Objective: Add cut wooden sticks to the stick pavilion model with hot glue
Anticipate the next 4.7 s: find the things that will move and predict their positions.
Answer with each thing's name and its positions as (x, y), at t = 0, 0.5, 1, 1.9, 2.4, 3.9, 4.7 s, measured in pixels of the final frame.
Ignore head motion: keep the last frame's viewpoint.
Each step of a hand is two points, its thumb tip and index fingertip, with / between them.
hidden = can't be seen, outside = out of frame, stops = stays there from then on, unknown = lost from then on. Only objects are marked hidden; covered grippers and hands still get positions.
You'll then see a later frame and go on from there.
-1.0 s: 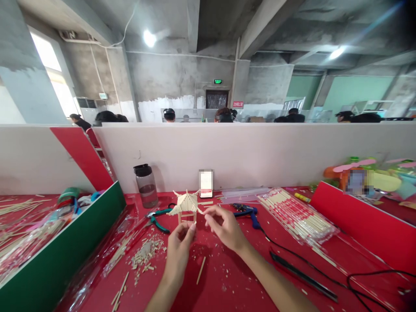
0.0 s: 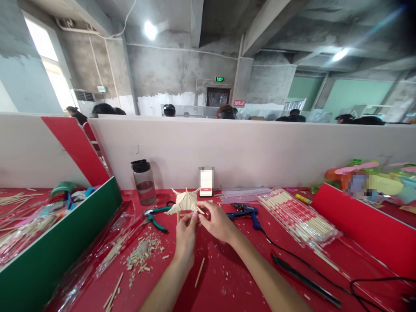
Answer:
short cut wooden stick piece: (196, 212) (195, 212) (196, 214) (196, 214) (196, 214) hidden (183, 250)
right hand: (200, 215)/(194, 206) (200, 215)/(194, 206) (200, 215)/(194, 206) (200, 215)/(194, 206) (201, 215)/(194, 206) (214, 209)/(205, 196) (251, 217)/(257, 219)

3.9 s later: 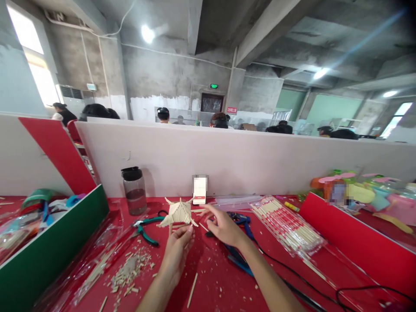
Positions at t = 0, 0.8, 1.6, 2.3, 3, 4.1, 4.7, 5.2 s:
blue hot glue gun: (241, 219) (241, 218) (236, 197) (224, 204) (215, 225) (217, 240) stops
short cut wooden stick piece: hidden (175, 268) (172, 243) (180, 243) stops
right hand: (209, 221)/(200, 207) (244, 227)/(250, 229) (239, 208)/(237, 207) (223, 223)/(221, 228) (211, 231)/(215, 238) (216, 246)/(222, 251) (214, 243)/(220, 250) (214, 243)/(220, 250)

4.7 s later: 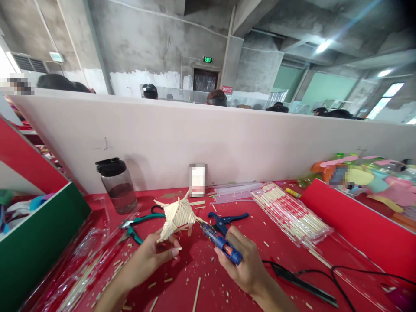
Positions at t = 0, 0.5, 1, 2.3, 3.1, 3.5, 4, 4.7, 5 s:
blue hot glue gun: (220, 243) (221, 243) (221, 245) (220, 245) (221, 244) (223, 242) (249, 236) (253, 197) (251, 203)
short cut wooden stick piece: (179, 249) (180, 249) (179, 249) (180, 249) (178, 247) (174, 246) (164, 242) (182, 257) (186, 247)
left hand: (180, 248)/(177, 252) (180, 247)/(176, 252) (180, 248)/(176, 251) (182, 248)/(177, 250) (181, 246)/(177, 250) (177, 244)/(173, 250) (166, 243)/(162, 247) (185, 258)/(179, 262) (189, 246)/(183, 252)
right hand: (218, 247)/(226, 254) (219, 247)/(226, 254) (220, 251)/(226, 254) (220, 248)/(228, 253) (219, 251)/(225, 255) (224, 251)/(223, 254) (262, 272)/(239, 254) (248, 210)/(251, 214) (252, 213)/(253, 214)

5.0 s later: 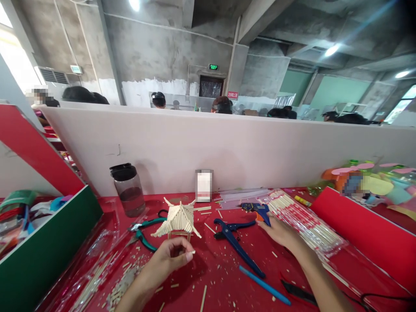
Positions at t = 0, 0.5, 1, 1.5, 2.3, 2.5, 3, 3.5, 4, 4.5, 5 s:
blue hot glue gun: (258, 210) (259, 217) stops
short cut wooden stick piece: (193, 252) (191, 244) (191, 241) (193, 237) (193, 233) stops
left hand: (196, 251)/(190, 257) (194, 244)/(189, 248) (194, 242)/(189, 245) (196, 239)/(193, 241) (197, 235)/(197, 236) stops
right hand: (259, 221)/(260, 221) (261, 225)/(267, 229) (261, 227)/(265, 225) (206, 245)/(202, 222) (200, 236)/(194, 234) stops

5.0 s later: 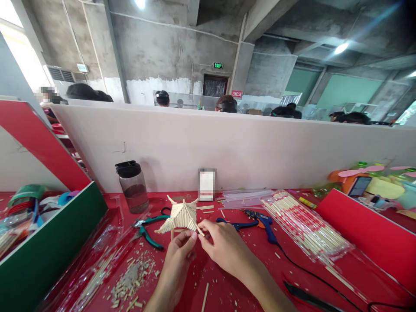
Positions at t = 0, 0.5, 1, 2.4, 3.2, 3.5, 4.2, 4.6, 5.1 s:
left hand: (199, 233)/(198, 235) (199, 233)/(198, 236) (199, 233)/(198, 236) (199, 233)/(198, 238) (172, 287)/(171, 292) (141, 266)/(145, 265) (144, 290)/(153, 280) (151, 280)/(159, 279) (148, 286)/(160, 281)
right hand: (203, 235)/(198, 234) (203, 235)/(198, 234) (203, 235)/(198, 235) (202, 235)/(197, 235) (207, 235)/(203, 228) (216, 241)/(216, 242) (199, 300)/(197, 305) (199, 299)/(198, 303) (199, 298)/(197, 301)

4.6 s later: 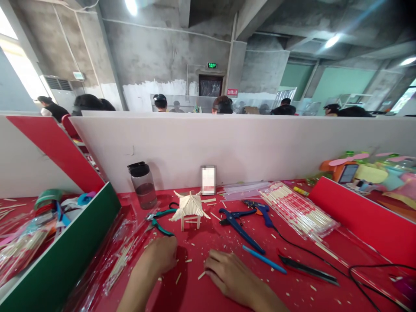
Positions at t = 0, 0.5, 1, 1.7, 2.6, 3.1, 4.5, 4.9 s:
short cut wooden stick piece: hidden hidden hidden (205, 259) (232, 229) (224, 234) (203, 218) (203, 217)
left hand: (167, 260)/(173, 260) (165, 263)/(174, 260) (172, 264)/(169, 269) (199, 267)/(197, 270) outside (202, 268)/(204, 281) (206, 218)/(206, 229) (206, 219)/(206, 228)
right hand: (208, 271)/(208, 275) (208, 270)/(207, 274) (209, 269)/(207, 273) (209, 259)/(207, 266) (235, 230)/(232, 235) (228, 235)/(224, 240) (209, 221)/(202, 210) (208, 220)/(202, 211)

